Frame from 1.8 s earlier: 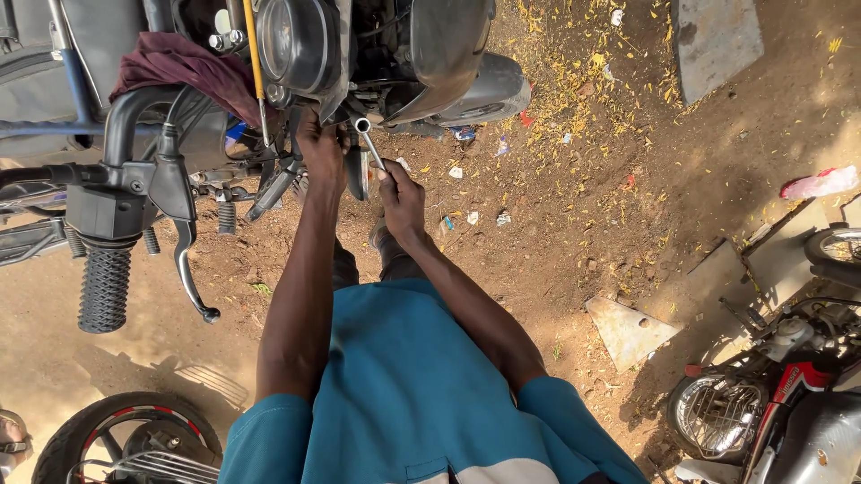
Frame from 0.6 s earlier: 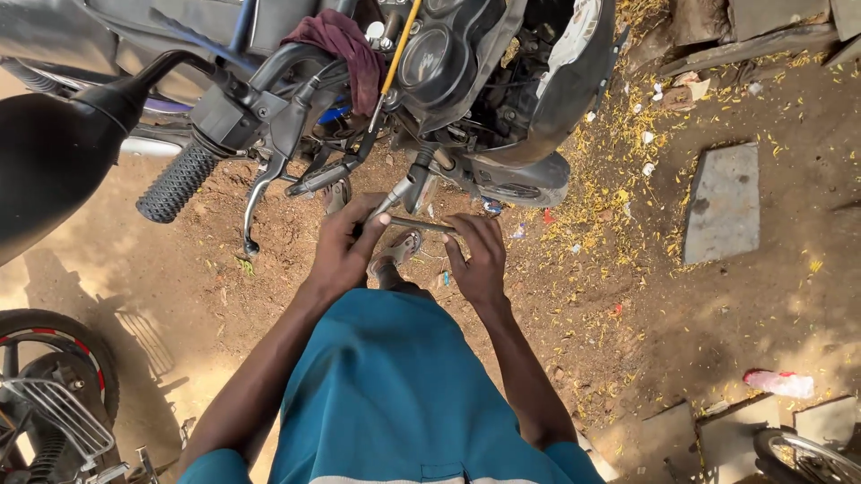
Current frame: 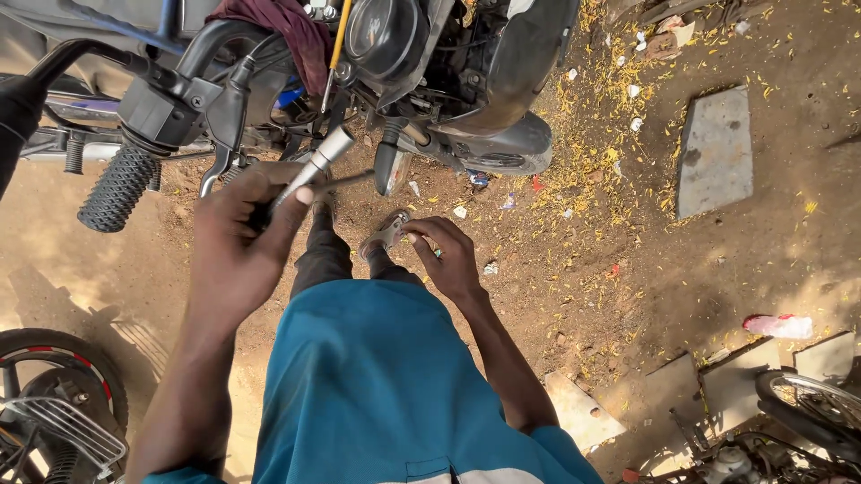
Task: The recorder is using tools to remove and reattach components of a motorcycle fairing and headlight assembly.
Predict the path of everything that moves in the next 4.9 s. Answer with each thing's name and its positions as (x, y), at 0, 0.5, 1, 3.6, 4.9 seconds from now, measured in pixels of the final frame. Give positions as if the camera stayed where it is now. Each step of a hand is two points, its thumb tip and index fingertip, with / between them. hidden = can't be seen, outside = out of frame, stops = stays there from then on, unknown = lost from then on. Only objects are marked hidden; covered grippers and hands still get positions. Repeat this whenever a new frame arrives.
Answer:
metal T-handle socket wrench: (309, 172) (222, 21) outside hidden hidden
right hand: (411, 236)/(406, 225) (407, 237)/(401, 226) (409, 237)/(405, 226) (462, 360)/(459, 356) (530, 386)/(526, 383)

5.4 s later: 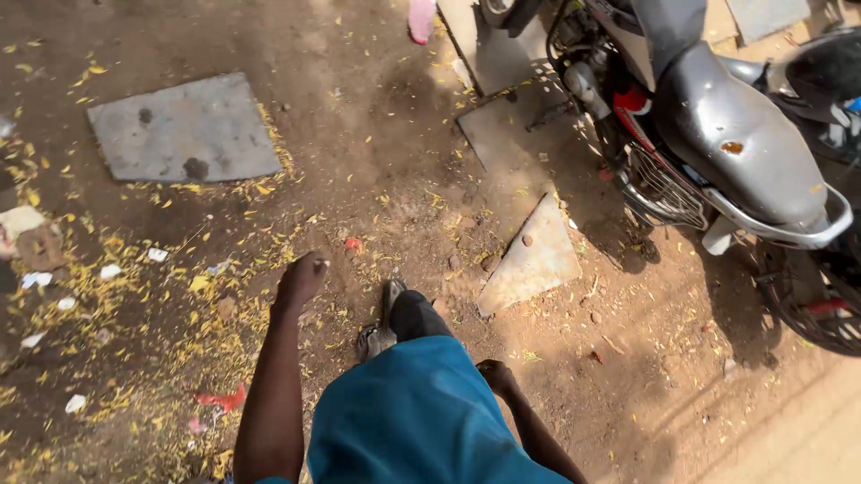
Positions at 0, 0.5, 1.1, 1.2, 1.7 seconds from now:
left hand: (325, 265)/(321, 261) (277, 341)/(276, 345) (338, 233)/(331, 239) (345, 179)/(335, 179) (301, 125)/(289, 131)
right hand: (480, 367)/(478, 366) (444, 254)/(444, 256) (493, 247)/(489, 251) (494, 258)/(492, 261) (448, 137)/(443, 142)

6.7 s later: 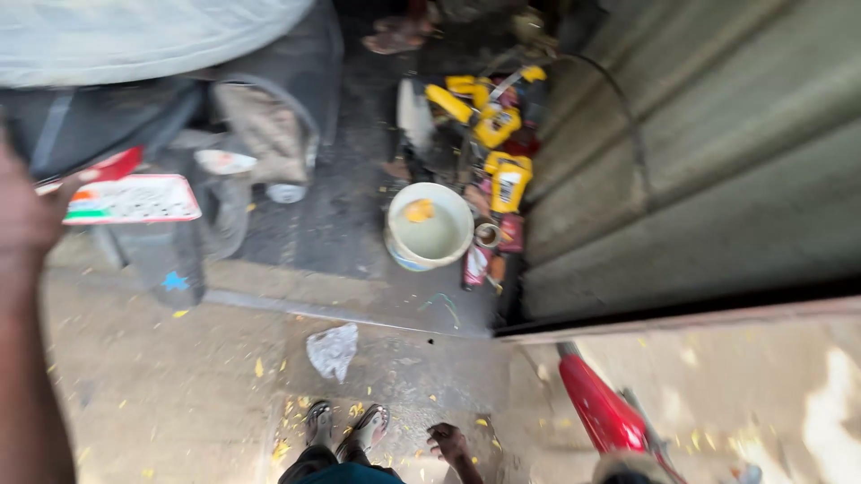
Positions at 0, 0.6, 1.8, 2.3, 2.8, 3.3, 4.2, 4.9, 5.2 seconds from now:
left hand: (103, 182)/(1, 133) (97, 201)/(6, 157) (136, 213)/(62, 172) (199, 129)/(141, 86) (250, 150)/(199, 112) (311, 148)/(268, 111) (564, 220)/(560, 200) (561, 207)/(560, 177) (565, 209)/(561, 176)
right hand: (431, 429)/(427, 429) (449, 409)/(445, 410) (470, 409)/(467, 411) unknown

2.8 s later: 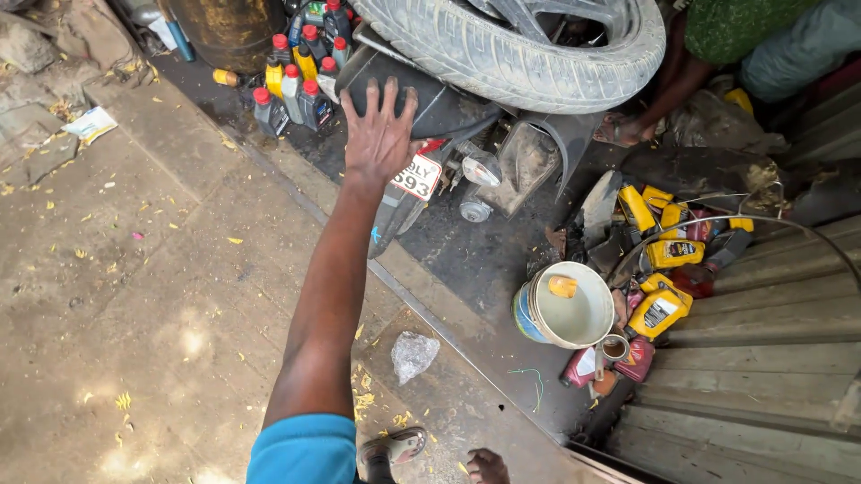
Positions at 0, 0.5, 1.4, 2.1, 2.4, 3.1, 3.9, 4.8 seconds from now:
left hand: (418, 147)/(410, 89) (476, 190)/(473, 139) (622, 388)/(624, 369) (626, 377)/(637, 352) (627, 379)/(638, 352) (641, 389)/(655, 355) (639, 355)/(643, 331) outside
right hand: (473, 453)/(467, 451) (510, 293)/(504, 281) (642, 328)/(637, 324) (657, 322)/(649, 320) (655, 325)/(646, 323) (680, 329)/(670, 325) (659, 296)/(652, 297) (213, 422)/(202, 410)

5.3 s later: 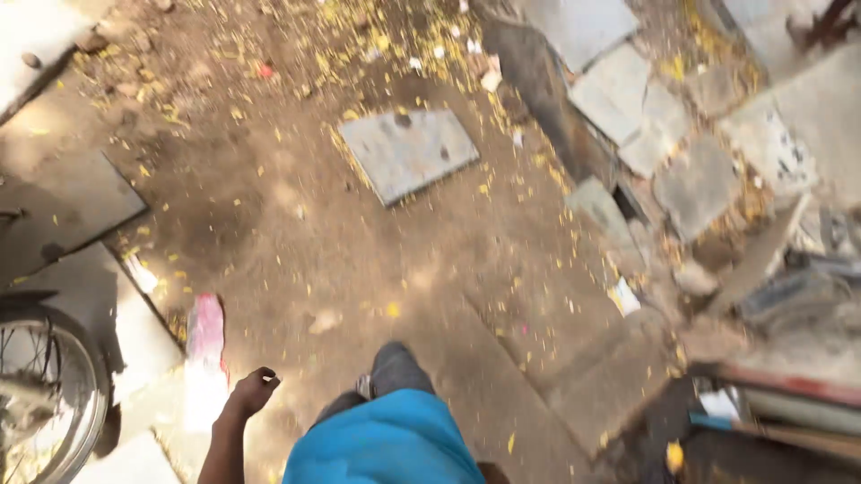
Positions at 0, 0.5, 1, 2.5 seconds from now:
left hand: (281, 375)/(272, 371) (222, 278)/(216, 282) (212, 111)/(211, 116) outside
right hand: (469, 440)/(472, 444) (393, 194)/(396, 189) (360, 91)/(363, 94) outside

